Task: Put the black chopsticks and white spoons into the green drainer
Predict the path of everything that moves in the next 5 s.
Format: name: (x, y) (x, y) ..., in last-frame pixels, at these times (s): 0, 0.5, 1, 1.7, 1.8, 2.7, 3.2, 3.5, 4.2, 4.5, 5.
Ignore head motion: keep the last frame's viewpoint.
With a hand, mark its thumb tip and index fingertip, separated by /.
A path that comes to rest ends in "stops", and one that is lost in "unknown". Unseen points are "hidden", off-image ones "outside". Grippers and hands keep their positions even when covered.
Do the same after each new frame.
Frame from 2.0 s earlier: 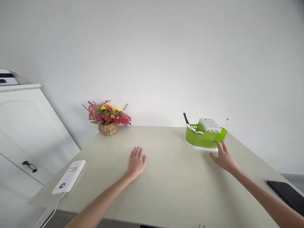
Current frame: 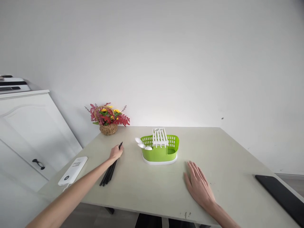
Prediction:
bunch of white spoons: (143, 145) (143, 145) (143, 145) (148, 147) (147, 147) (143, 139) (123, 124) (124, 142) (128, 162) stops
left hand: (123, 146)/(124, 149) (127, 148)/(124, 145) (132, 135)/(138, 133) (154, 152)/(152, 145) (154, 150)/(152, 146) (145, 138)/(146, 138) (118, 121)/(120, 124) (123, 136)/(123, 141) (135, 154)/(129, 157) (136, 155)/(131, 157) (137, 156)/(132, 156)

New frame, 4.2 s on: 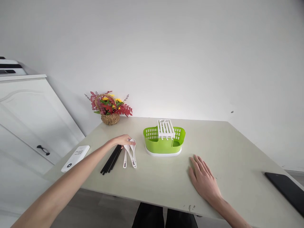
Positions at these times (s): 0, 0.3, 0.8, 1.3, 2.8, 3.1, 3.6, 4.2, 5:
left hand: (136, 145)/(131, 147) (138, 146)/(133, 148) (139, 147)/(133, 146) (137, 144)/(135, 140) (141, 133)/(143, 127) (160, 180)/(163, 181) (151, 172)/(154, 173) (149, 172)/(150, 166) (153, 175)/(157, 171)

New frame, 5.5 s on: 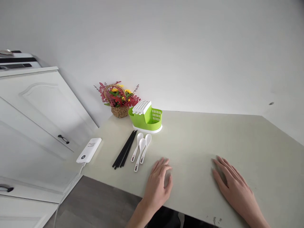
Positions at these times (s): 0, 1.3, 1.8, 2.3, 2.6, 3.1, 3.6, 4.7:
bunch of black chopsticks: (125, 149) (126, 150) (128, 147) (126, 146) (124, 145) (118, 144) (132, 141) (167, 155)
left hand: (170, 176)/(175, 171) (125, 163)/(117, 155) (127, 155)/(121, 157) (124, 153)/(121, 152) (123, 151)/(119, 150) (116, 155)/(113, 148) (135, 150)/(137, 152) (163, 169)/(167, 158)

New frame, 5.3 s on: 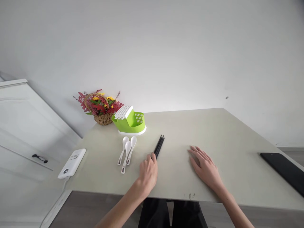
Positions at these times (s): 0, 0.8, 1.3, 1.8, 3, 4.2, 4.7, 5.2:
green cutlery drainer: (130, 122) (130, 122) (130, 122) (130, 122) (130, 122) (140, 121) (173, 120) (176, 123)
bunch of black chopsticks: (156, 153) (156, 162) stops
bunch of white spoons: (127, 151) (128, 148) (128, 146) (169, 145) (181, 150) (177, 157) stops
left hand: (150, 166)/(153, 155) (131, 154)/(120, 154) (128, 152)/(127, 154) (166, 153)/(164, 153) (177, 159)/(176, 158) (133, 110)/(132, 108) (179, 109)/(172, 105) (161, 126)/(159, 124)
right hand: (192, 159)/(188, 151) (192, 158)/(189, 151) (192, 158)/(188, 151) (192, 158)/(188, 151) (193, 158)/(188, 149) (202, 157)/(197, 156) stops

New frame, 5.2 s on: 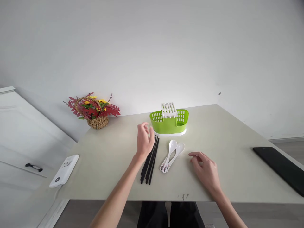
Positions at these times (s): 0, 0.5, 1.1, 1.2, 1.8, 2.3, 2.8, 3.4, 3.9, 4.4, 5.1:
pair of black chopsticks: hidden (146, 160) (142, 159) (142, 160) (130, 154) (139, 146) (137, 147) (145, 119) (155, 109) (160, 112) (160, 112)
left hand: (152, 129)/(150, 126) (146, 162)/(144, 163) (143, 164)/(140, 165) (145, 165)/(140, 166) (129, 162)/(128, 166) (136, 158)/(138, 158) (140, 157)/(142, 157) (138, 142)/(140, 143) (136, 139)/(137, 142) stops
right hand: (195, 158)/(189, 157) (194, 160)/(190, 158) (194, 161)/(191, 159) (194, 161)/(191, 159) (194, 161)/(191, 159) (156, 151)/(155, 144) (130, 141)/(137, 147) (145, 108)/(151, 114) (152, 100)/(157, 105) (158, 106)/(163, 103) (156, 120)/(157, 118)

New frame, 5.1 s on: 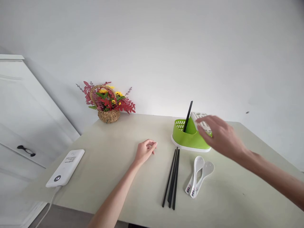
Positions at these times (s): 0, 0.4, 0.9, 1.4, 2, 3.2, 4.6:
pair of black chopsticks: hidden hidden hidden (175, 177) (175, 177) (176, 177) (159, 166)
left hand: (158, 143)/(156, 145) (159, 146)/(157, 147) (159, 148)/(157, 149) (159, 148)/(158, 150) (159, 148)/(158, 150) (160, 149)/(158, 150) (160, 148)/(161, 157)
right hand: (197, 128)/(194, 124) (188, 191)/(182, 195) (186, 192)/(177, 194) (181, 190)/(179, 195) (178, 190)/(177, 193) (176, 191)/(179, 198) (165, 178)/(166, 185)

